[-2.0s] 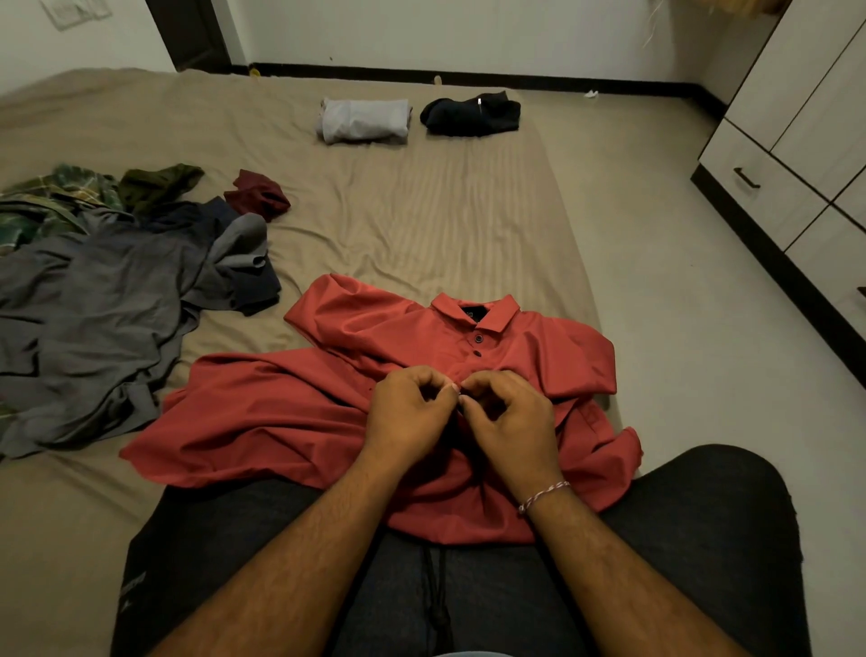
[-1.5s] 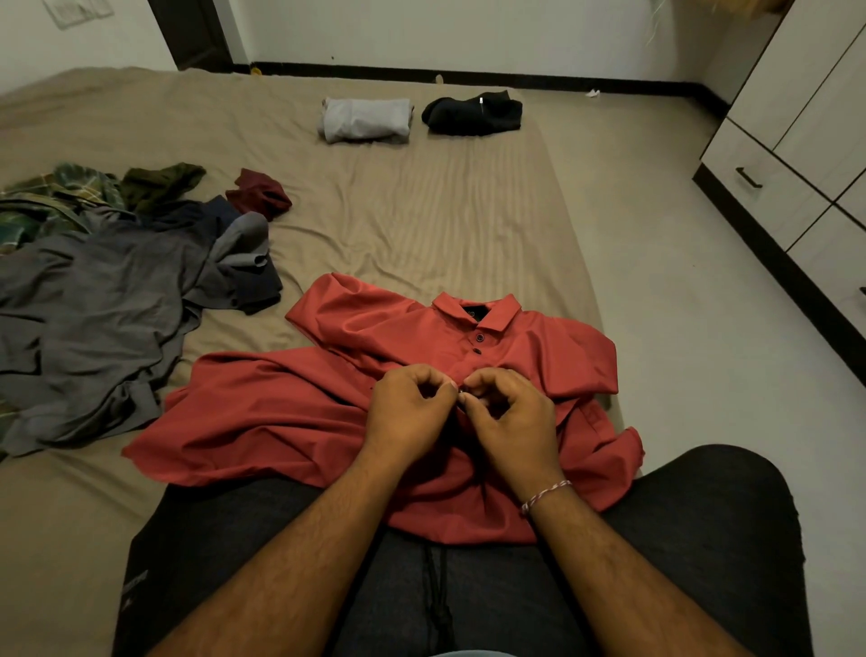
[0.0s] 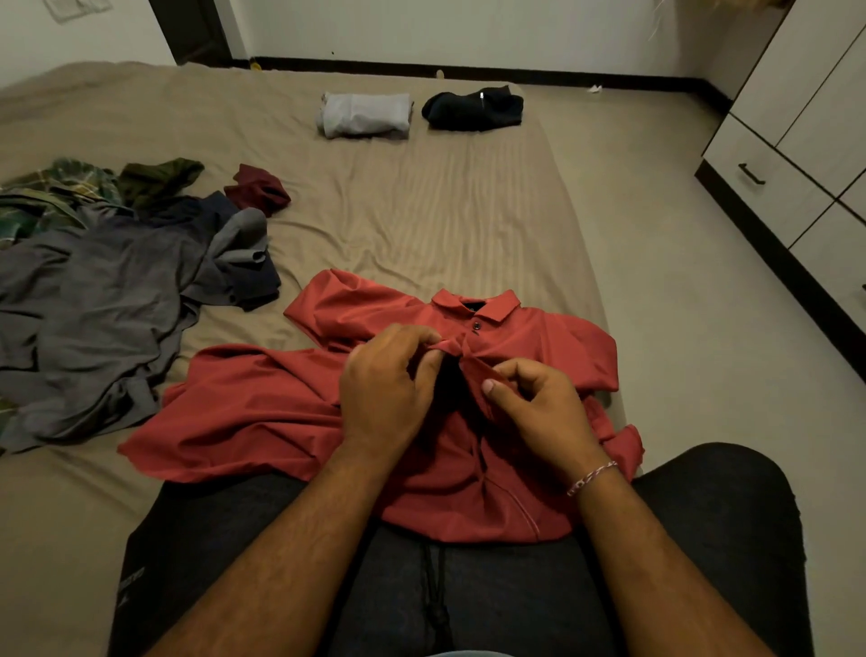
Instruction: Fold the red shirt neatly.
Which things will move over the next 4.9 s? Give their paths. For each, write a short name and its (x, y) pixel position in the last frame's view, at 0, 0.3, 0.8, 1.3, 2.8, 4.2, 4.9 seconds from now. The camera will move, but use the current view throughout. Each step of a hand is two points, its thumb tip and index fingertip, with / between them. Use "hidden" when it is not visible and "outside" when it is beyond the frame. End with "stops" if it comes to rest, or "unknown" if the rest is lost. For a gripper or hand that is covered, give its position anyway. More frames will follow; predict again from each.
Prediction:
red button-up shirt: (453, 386) (443, 403) (458, 409) (435, 385) (428, 364) (430, 365) (431, 371)
left hand: (435, 348)/(433, 348) (407, 364)/(419, 356) (440, 401)/(470, 346) (417, 317)/(417, 310) (462, 406)/(460, 385) (457, 400)/(459, 395) (452, 401)/(461, 405)
right hand: (485, 386)/(487, 389) (520, 378)/(518, 379) (469, 376)/(478, 382) (535, 343)/(549, 356) (475, 413)/(473, 406) (470, 406)/(472, 399) (460, 413)/(465, 406)

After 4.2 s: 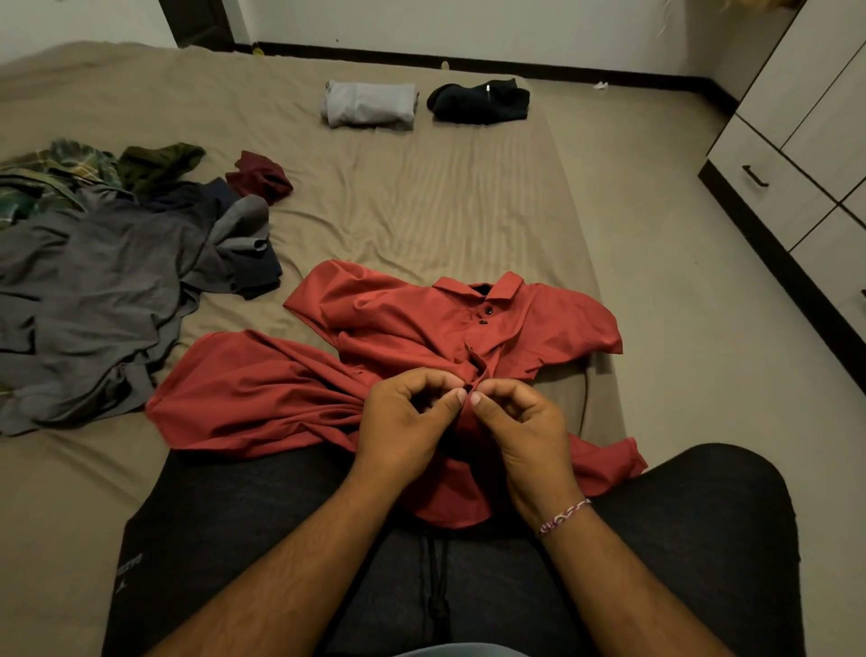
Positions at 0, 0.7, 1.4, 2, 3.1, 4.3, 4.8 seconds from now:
red button-up shirt: (433, 358) (434, 364) (436, 359) (428, 338) (462, 291) (453, 331) (453, 330)
left hand: (459, 394)/(461, 388) (454, 394)/(462, 398) (452, 392)/(457, 396) (437, 409)/(465, 353) (444, 333)/(461, 319) (465, 394)/(471, 380) (472, 393)/(476, 389)
right hand: (471, 400)/(474, 392) (461, 406)/(467, 399) (467, 402)/(468, 398) (466, 413)/(473, 354) (538, 355)/(547, 362) (481, 401)/(482, 397) (490, 400)/(488, 393)

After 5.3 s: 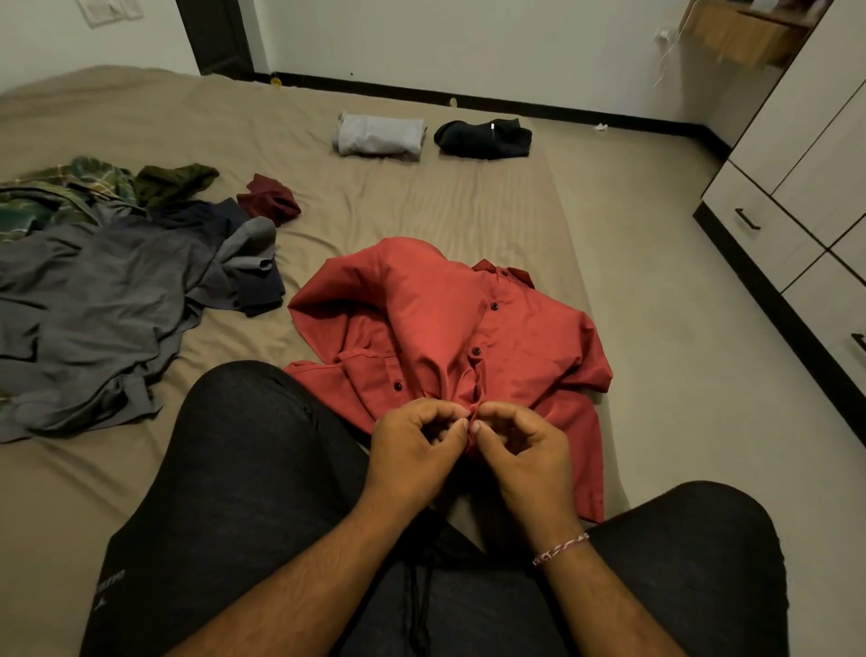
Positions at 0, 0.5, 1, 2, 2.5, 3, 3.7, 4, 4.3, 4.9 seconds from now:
red button-up shirt: (449, 358) (449, 360) (448, 359) (445, 311) (447, 344) (447, 348) (443, 353) stops
left hand: (463, 423)/(471, 415) (462, 412)/(468, 420) (483, 432)/(484, 416) (416, 144)/(407, 153) (432, 410)/(450, 387) (447, 411)/(451, 391) (453, 413)/(459, 400) (451, 409)/(457, 397) (456, 411)/(458, 397) (467, 419)/(461, 405)
right hand: (477, 429)/(478, 412) (475, 427)/(473, 416) (498, 408)/(488, 417) (601, 192)/(621, 208) (459, 431)/(459, 446) (485, 421)/(490, 423) (469, 427)/(474, 418) (476, 435)/(467, 418) (468, 429)/(470, 414) (469, 423)/(468, 404)

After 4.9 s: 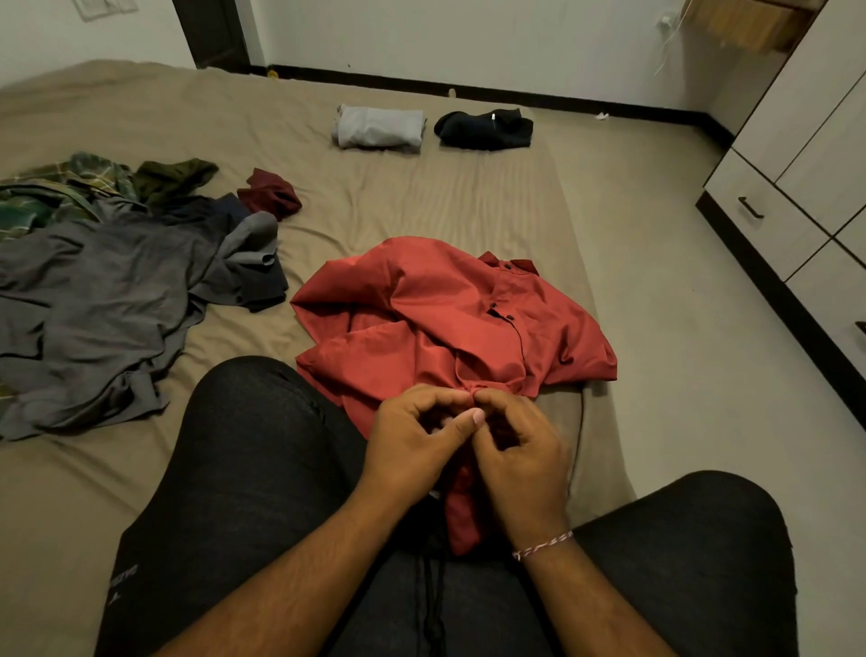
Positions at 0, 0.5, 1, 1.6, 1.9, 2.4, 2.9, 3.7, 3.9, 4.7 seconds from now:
left hand: (474, 412)/(468, 398) (460, 404)/(462, 395) (457, 407)/(461, 415) (457, 405)/(464, 409) (467, 440)/(471, 399) (442, 385)/(454, 376) (384, 343)/(394, 330) (463, 401)/(462, 401) (463, 400)/(458, 404) (476, 415)/(477, 376)
right hand: (477, 415)/(476, 396) (468, 413)/(470, 389) (465, 420)/(465, 402) (464, 411)/(467, 400) (507, 393)/(503, 386) (513, 383)/(510, 388) (547, 394)/(549, 394) (505, 416)/(497, 399) (497, 417)/(492, 401) (490, 411)/(485, 395)

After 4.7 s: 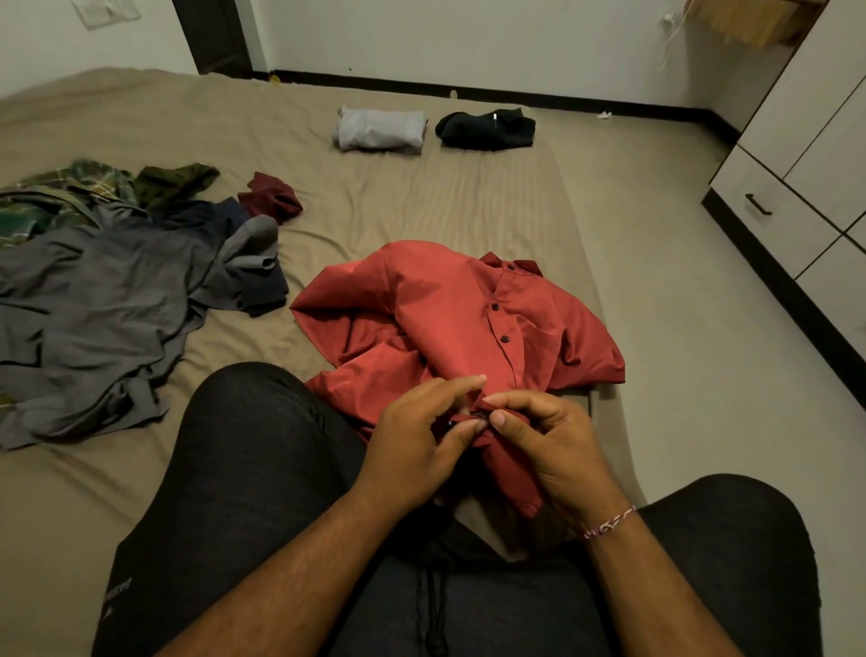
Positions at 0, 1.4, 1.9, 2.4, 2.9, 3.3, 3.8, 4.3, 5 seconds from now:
red button-up shirt: (453, 348) (482, 373) (487, 344) (404, 370) (418, 368) (420, 382) (434, 381) (475, 168) (441, 346)
left hand: (479, 421)/(480, 381) (483, 317)/(494, 319) (487, 263)/(505, 244) (313, 256)/(314, 257) (321, 261)/(337, 271) (384, 288)/(404, 263) (346, 320)/(343, 300) outside (352, 287)/(349, 278)
right hand: (494, 417)/(489, 401) (576, 332)/(627, 305) (573, 280)/(560, 237) (440, 371)/(441, 347) (505, 194)/(507, 163) (487, 366)/(485, 368) (530, 335)/(529, 342) (731, 74)/(721, 67) (541, 361)/(570, 345)

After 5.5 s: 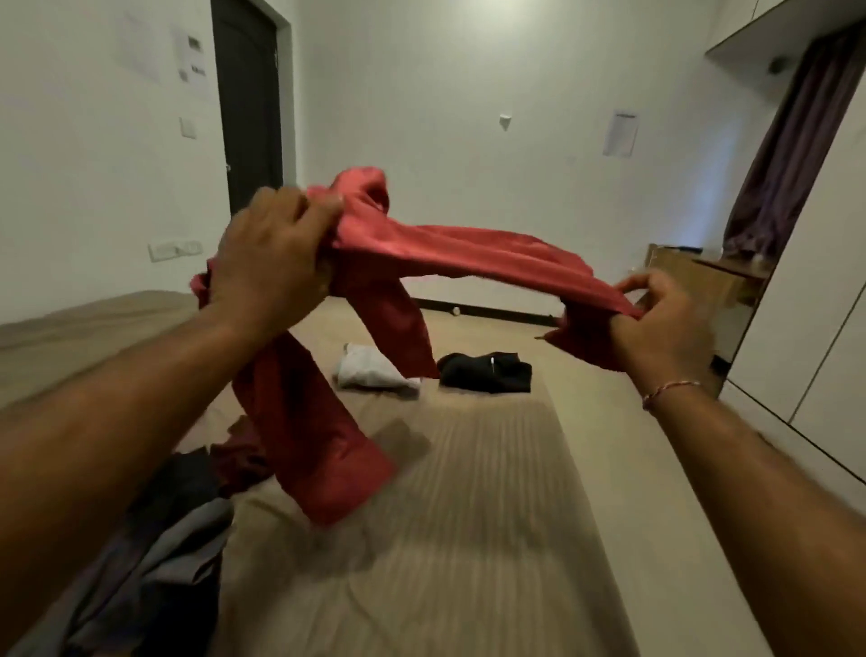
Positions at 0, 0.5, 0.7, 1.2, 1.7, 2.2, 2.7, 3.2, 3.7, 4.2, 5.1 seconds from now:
red button-up shirt: (413, 257) (382, 653) outside outside outside outside outside outside outside (420, 641) (404, 643)
left hand: (336, 250)/(332, 195) outside outside outside outside outside outside outside (290, 582)/(300, 528) outside/(332, 627) (137, 561)/(138, 555)
right hand: (609, 303)/(616, 285) outside outside outside outside outside outside outside outside/(653, 656) outside outside/(282, 655)

